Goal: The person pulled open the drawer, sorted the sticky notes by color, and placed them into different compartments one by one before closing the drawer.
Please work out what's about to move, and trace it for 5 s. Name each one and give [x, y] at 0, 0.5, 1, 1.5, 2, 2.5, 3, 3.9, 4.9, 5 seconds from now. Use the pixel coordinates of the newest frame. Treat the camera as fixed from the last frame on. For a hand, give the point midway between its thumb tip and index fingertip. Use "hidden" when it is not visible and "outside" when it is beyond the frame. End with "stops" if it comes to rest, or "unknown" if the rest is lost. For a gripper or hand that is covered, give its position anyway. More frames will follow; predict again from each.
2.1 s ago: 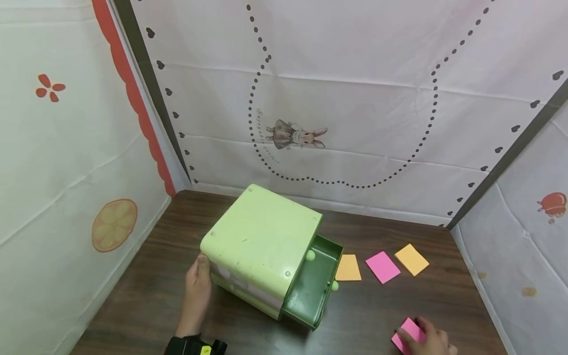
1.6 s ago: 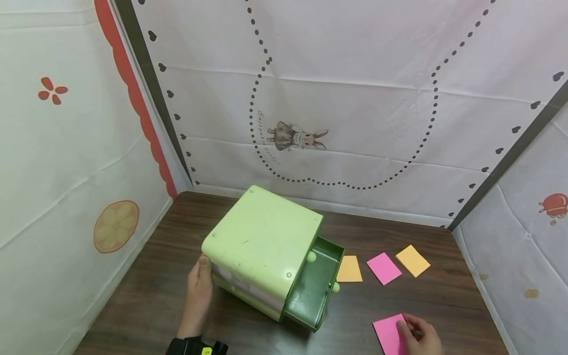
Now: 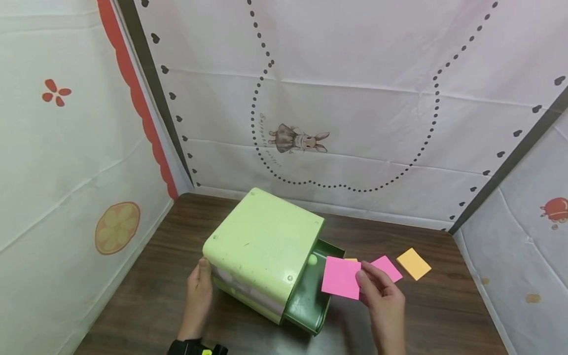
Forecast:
pink sticky note pad: [341, 278] [323, 278] [313, 282] [307, 286] [311, 289] stops
pink sticky note pad: [387, 269] [387, 269] [387, 269] [387, 269] [387, 269] [387, 269] [381, 269] [380, 276] stops
right hand: [347, 264] [319, 260] [311, 263] [306, 267] [330, 265] [356, 267] [370, 276] [374, 278] [382, 273] [382, 272]

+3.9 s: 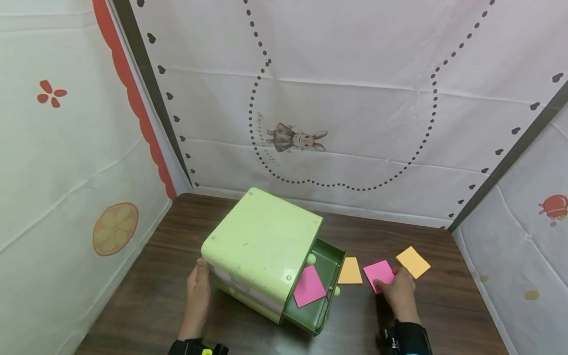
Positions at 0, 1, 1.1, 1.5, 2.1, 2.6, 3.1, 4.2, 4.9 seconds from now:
pink sticky note pad: [379, 275] [380, 278] [380, 277] [373, 267] [354, 258] [326, 268] [315, 281] [312, 278] [312, 278]
right hand: [373, 276] [381, 272] [381, 271] [377, 263] [357, 254] [326, 260] [313, 265] [322, 276] [321, 281]

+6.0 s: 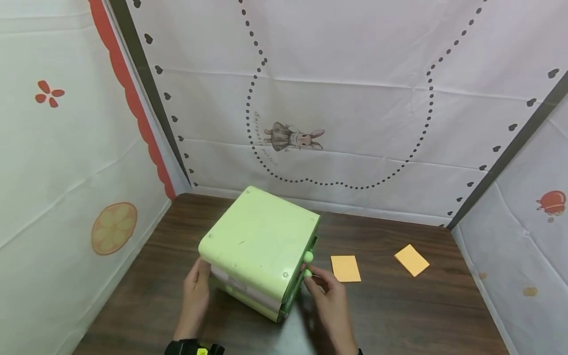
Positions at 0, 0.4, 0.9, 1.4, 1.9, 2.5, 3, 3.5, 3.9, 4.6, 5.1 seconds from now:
green drawer with round knob: hidden hidden [293, 289] [293, 289] [294, 288] [296, 294] [300, 289] [303, 288] [306, 289] [312, 291] [311, 292]
right hand: [295, 270] [290, 268] [288, 273] [288, 271] [290, 272] [296, 273] [300, 268] [305, 282] [310, 284] [330, 280] [340, 275]

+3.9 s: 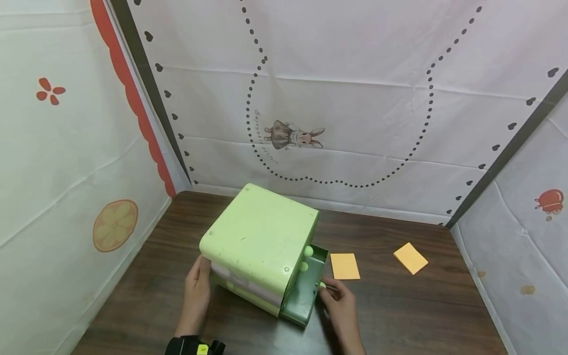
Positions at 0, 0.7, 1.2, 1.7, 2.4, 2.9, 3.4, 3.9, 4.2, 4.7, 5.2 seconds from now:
orange sticky note pad: [344, 266] [344, 266] [346, 265] [353, 269] [358, 275] [357, 277] [352, 279] [352, 276] [358, 271] [335, 276] [312, 279]
right hand: [310, 281] [329, 278] [339, 273] [347, 278] [353, 280] [355, 279] [353, 277] [353, 268] [360, 265] [340, 264] [310, 262]

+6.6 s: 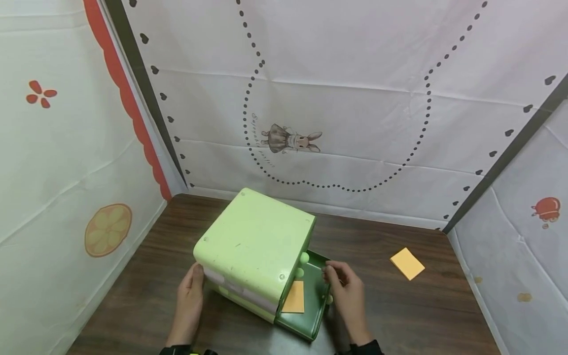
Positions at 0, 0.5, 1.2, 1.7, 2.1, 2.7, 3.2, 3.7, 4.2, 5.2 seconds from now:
orange sticky note pad: [407, 263] [407, 263] [404, 261] [396, 267] [393, 267] [387, 274] [384, 277] [374, 281] [368, 283] [349, 274]
right hand: [314, 264] [347, 257] [392, 255] [382, 271] [380, 272] [380, 271] [377, 273] [368, 276] [361, 279] [349, 264]

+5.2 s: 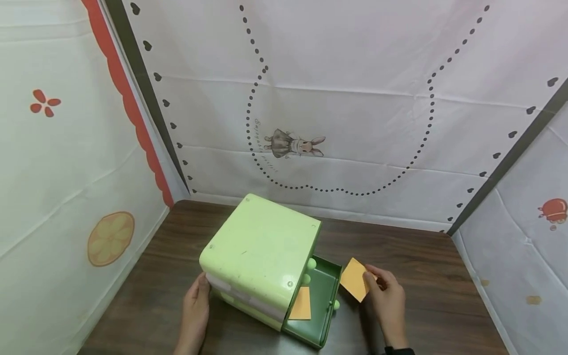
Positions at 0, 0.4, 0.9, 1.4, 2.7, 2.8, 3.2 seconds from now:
orange sticky note pad: [356, 279] [360, 274] [327, 284] [310, 296] stops
green drawer with round knob: [313, 302] [313, 302] [313, 302] [313, 302] [311, 301] [311, 301] [302, 298]
right hand: [355, 268] [359, 262] [326, 267] [301, 276] [321, 295] [320, 295] [299, 290]

